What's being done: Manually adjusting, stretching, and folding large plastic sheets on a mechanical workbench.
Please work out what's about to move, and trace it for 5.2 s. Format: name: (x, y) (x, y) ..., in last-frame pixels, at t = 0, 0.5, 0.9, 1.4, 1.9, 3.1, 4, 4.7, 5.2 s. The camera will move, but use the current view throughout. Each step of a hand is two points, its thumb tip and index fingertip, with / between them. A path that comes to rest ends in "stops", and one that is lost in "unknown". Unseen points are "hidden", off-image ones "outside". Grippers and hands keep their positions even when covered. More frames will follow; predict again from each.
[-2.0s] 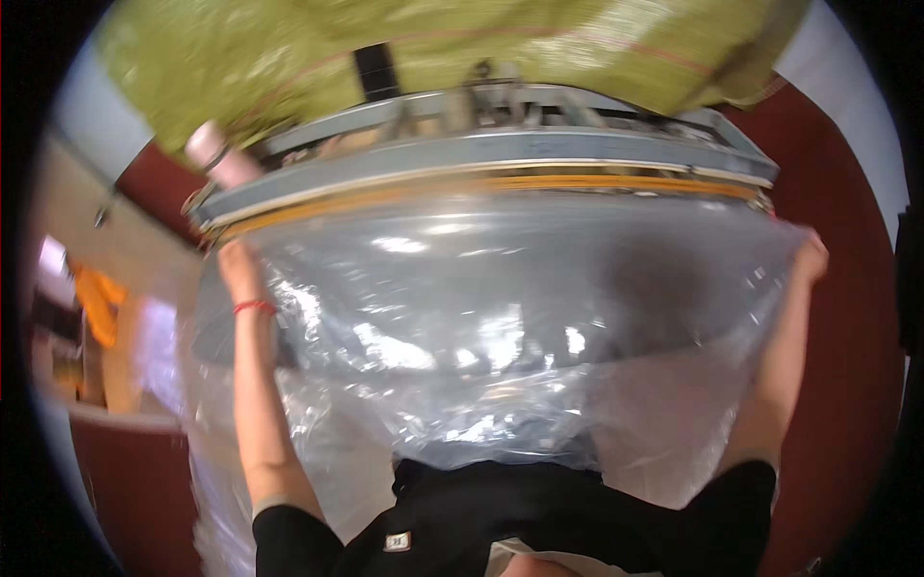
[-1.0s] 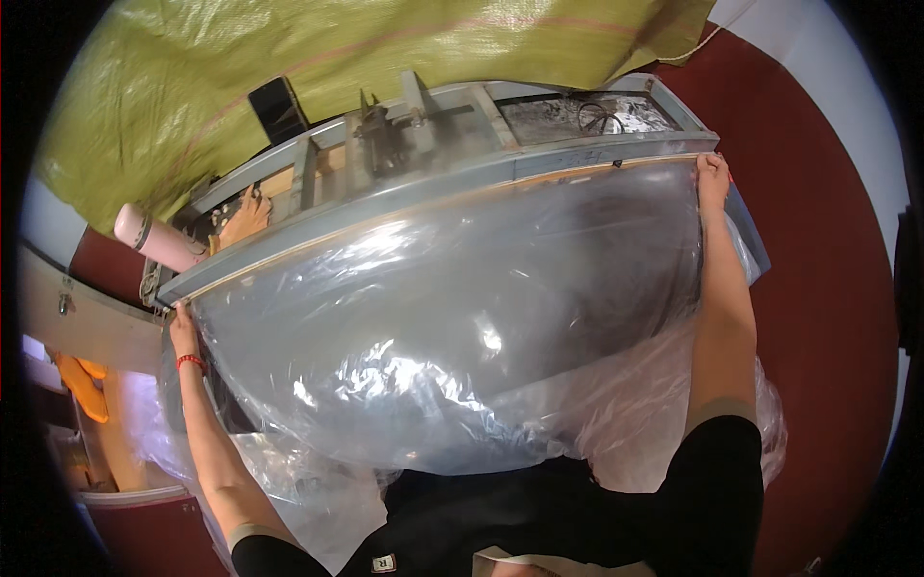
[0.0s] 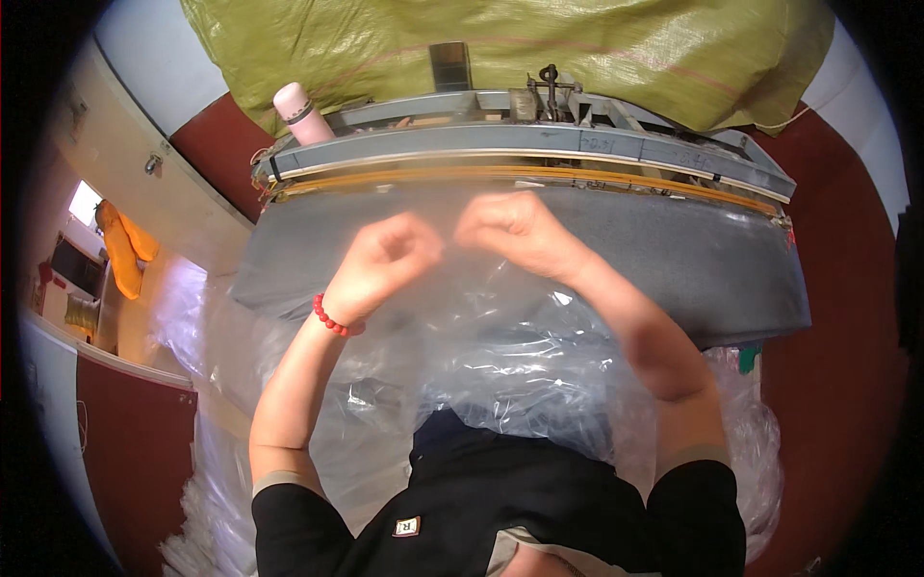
clear plastic sheet: (491, 339) (482, 350) (474, 351) (548, 313) (587, 343) (492, 339) (499, 328) (527, 320) (562, 293)
left hand: (440, 252)/(434, 250) (425, 290)/(416, 290) (235, 327)/(233, 323) (282, 234)/(269, 229) (542, 269)/(550, 276) (192, 210)/(189, 201) (397, 220)/(391, 210) (381, 197)/(379, 200) (319, 184)/(320, 194)
right hand: (476, 244)/(460, 220) (505, 223)/(499, 222) (758, 230)/(753, 231) (803, 286)/(807, 289) (800, 279)/(801, 288) (795, 272)/(796, 279) (825, 295)/(820, 292) (836, 277)/(830, 275) (762, 204)/(759, 211)

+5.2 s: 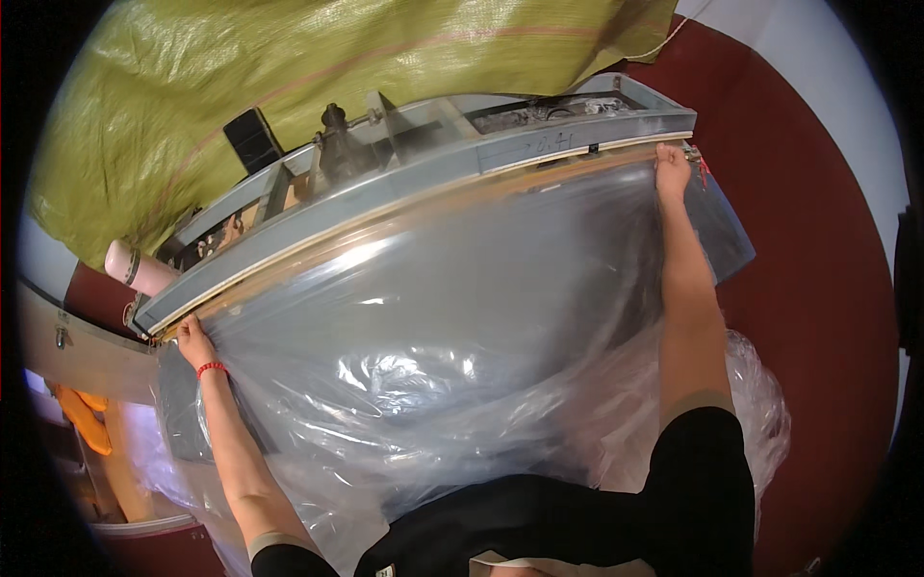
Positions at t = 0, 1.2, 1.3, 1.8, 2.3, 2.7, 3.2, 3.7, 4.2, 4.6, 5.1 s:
clear plastic sheet: (455, 346) (373, 406) (411, 391) (470, 399) (393, 447) (416, 423) (415, 419) (416, 417) (415, 401) (420, 390) (428, 354)
left hand: (190, 312)/(195, 322) (196, 422)/(196, 418) (220, 444)/(213, 433) (367, 501)/(369, 489) (158, 455)/(158, 447) (232, 430)/(229, 417) (263, 436)/(255, 429) (261, 430)/(255, 429) (246, 355)/(239, 354) (207, 333)/(215, 339) (199, 307)/(204, 315)
right hand: (662, 145)/(660, 153) (476, 259)/(485, 257) (566, 237)/(576, 239) (689, 222)/(696, 226) (688, 224)/(695, 230) (691, 224)/(698, 230) (691, 225)/(698, 230) (692, 223)/(698, 229) (693, 224)/(700, 231) (690, 195)/(692, 200) (629, 152)/(632, 158)

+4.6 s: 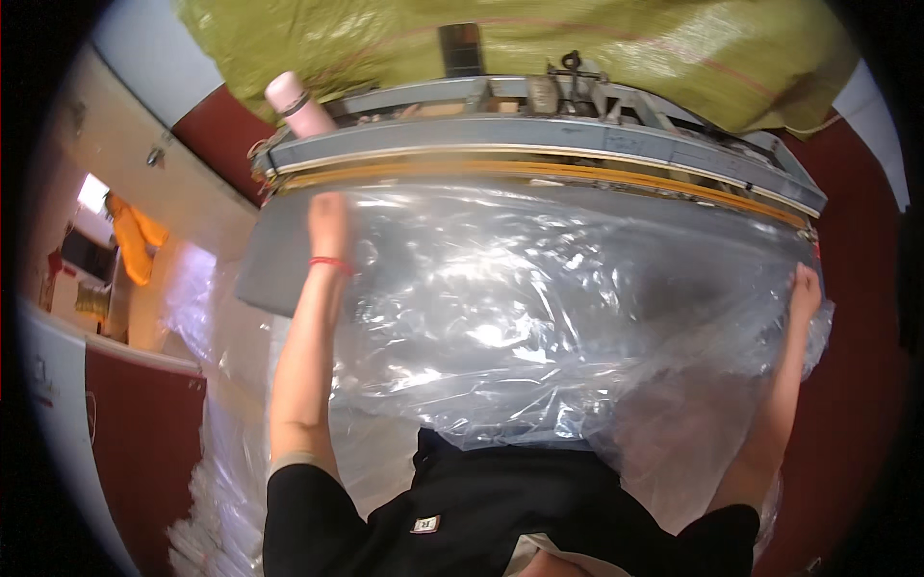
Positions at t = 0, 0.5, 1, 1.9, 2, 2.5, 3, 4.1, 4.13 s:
clear plastic sheet: (534, 325) (552, 297) (541, 302) (510, 380) (507, 380) (547, 390) (493, 315) (578, 355) (577, 355)
left hand: (341, 195)/(347, 204) (338, 172)/(339, 182) (318, 187)/(318, 185) (465, 307)/(469, 302) (475, 314)/(473, 299) (339, 386)/(342, 380) (319, 238)/(307, 226) (646, 486)/(662, 478) (646, 466)/(657, 458)
right hand: (797, 265)/(797, 271) (763, 206)/(763, 213) (772, 204)/(770, 212) (548, 250)/(541, 215) (494, 262)/(488, 252) (826, 186)/(815, 177) (818, 274)/(817, 277) (808, 282)/(807, 292) (808, 283)/(807, 292)

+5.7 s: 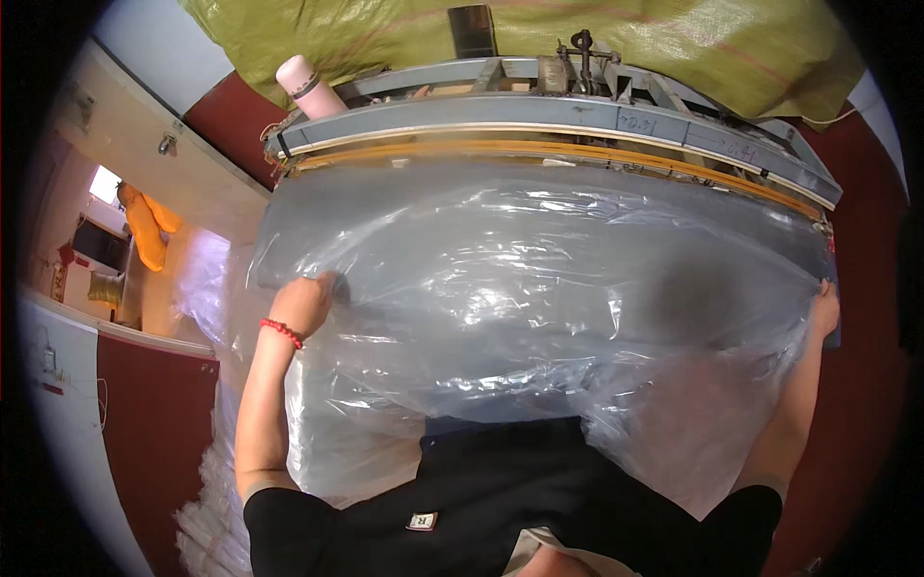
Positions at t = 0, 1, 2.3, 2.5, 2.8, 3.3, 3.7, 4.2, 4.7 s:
clear plastic sheet: (534, 317) (554, 315) (563, 335) (564, 335) (565, 339) (567, 342) (568, 341) (568, 341) (580, 294)
left hand: (327, 293)/(328, 274) (403, 208)/(395, 193) (415, 262)/(413, 253) (415, 249)/(404, 247) (423, 271)/(412, 262) (410, 293)/(406, 287) (395, 252)/(390, 240) (424, 246)/(414, 232) (352, 163)/(357, 169)
right hand: (826, 280)/(827, 287) (827, 280)/(828, 287) (833, 285)/(832, 289) (833, 286)/(832, 289) (833, 286)/(831, 290) (833, 282)/(831, 286) (833, 285)/(830, 288) (852, 305)/(846, 302) (815, 225)/(813, 228)

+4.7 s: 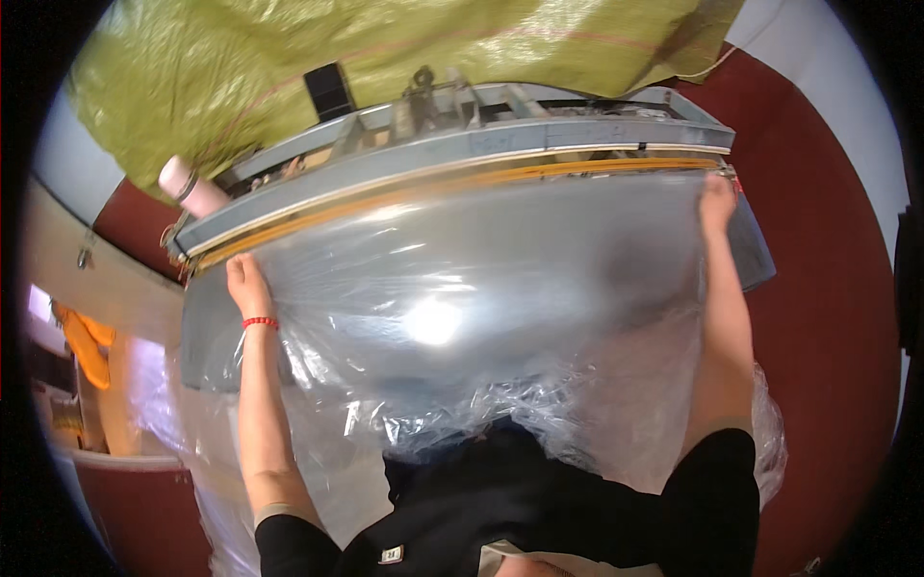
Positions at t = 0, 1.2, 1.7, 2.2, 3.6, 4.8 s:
clear plastic sheet: (484, 325) (453, 318) (481, 350) (435, 403) (445, 359) (469, 302)
left hand: (244, 255)/(250, 259) (218, 290)/(212, 290) (280, 332)/(259, 308) (402, 466)/(382, 425) (291, 327)/(285, 322) (236, 249)/(239, 254)
right hand: (713, 175)/(712, 178) (462, 177)/(470, 166) (682, 217)/(684, 219) (704, 220)/(708, 221) (704, 222)/(709, 227) (667, 165)/(672, 169)

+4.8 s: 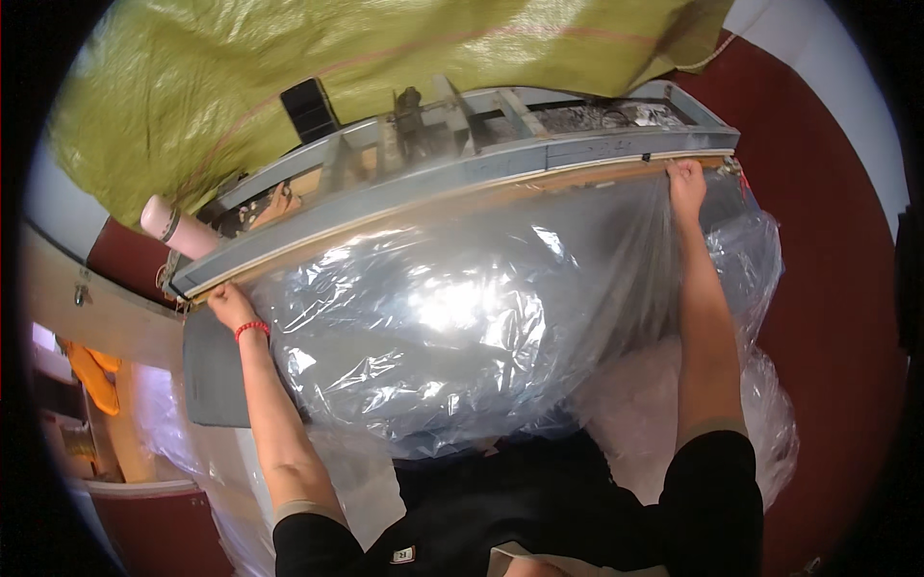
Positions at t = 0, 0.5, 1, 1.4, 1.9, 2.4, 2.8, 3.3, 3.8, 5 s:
clear plastic sheet: (476, 317) (478, 304) (598, 332) (658, 383) (791, 432) (505, 550) stops
clear plastic sheet: hidden hidden hidden hidden hidden (301, 491) (296, 488) (317, 497) (339, 497) (359, 426)
left hand: (233, 278)/(237, 282) (241, 291)/(237, 291) (456, 430)/(456, 409) (588, 423)/(600, 406) (402, 412)/(404, 399) (285, 434)/(277, 422) (289, 490)/(289, 490) (459, 491)/(455, 487) (319, 453)/(319, 446) (188, 411)/(185, 383)
right hand: (676, 165)/(681, 169) (735, 199)/(743, 189) (720, 333)/(726, 336) (683, 359)/(694, 363) (833, 488)/(836, 485) (738, 335)/(738, 324) (566, 417)/(555, 398) (410, 471)/(394, 453) (494, 475)/(495, 468) (736, 275)/(729, 252)

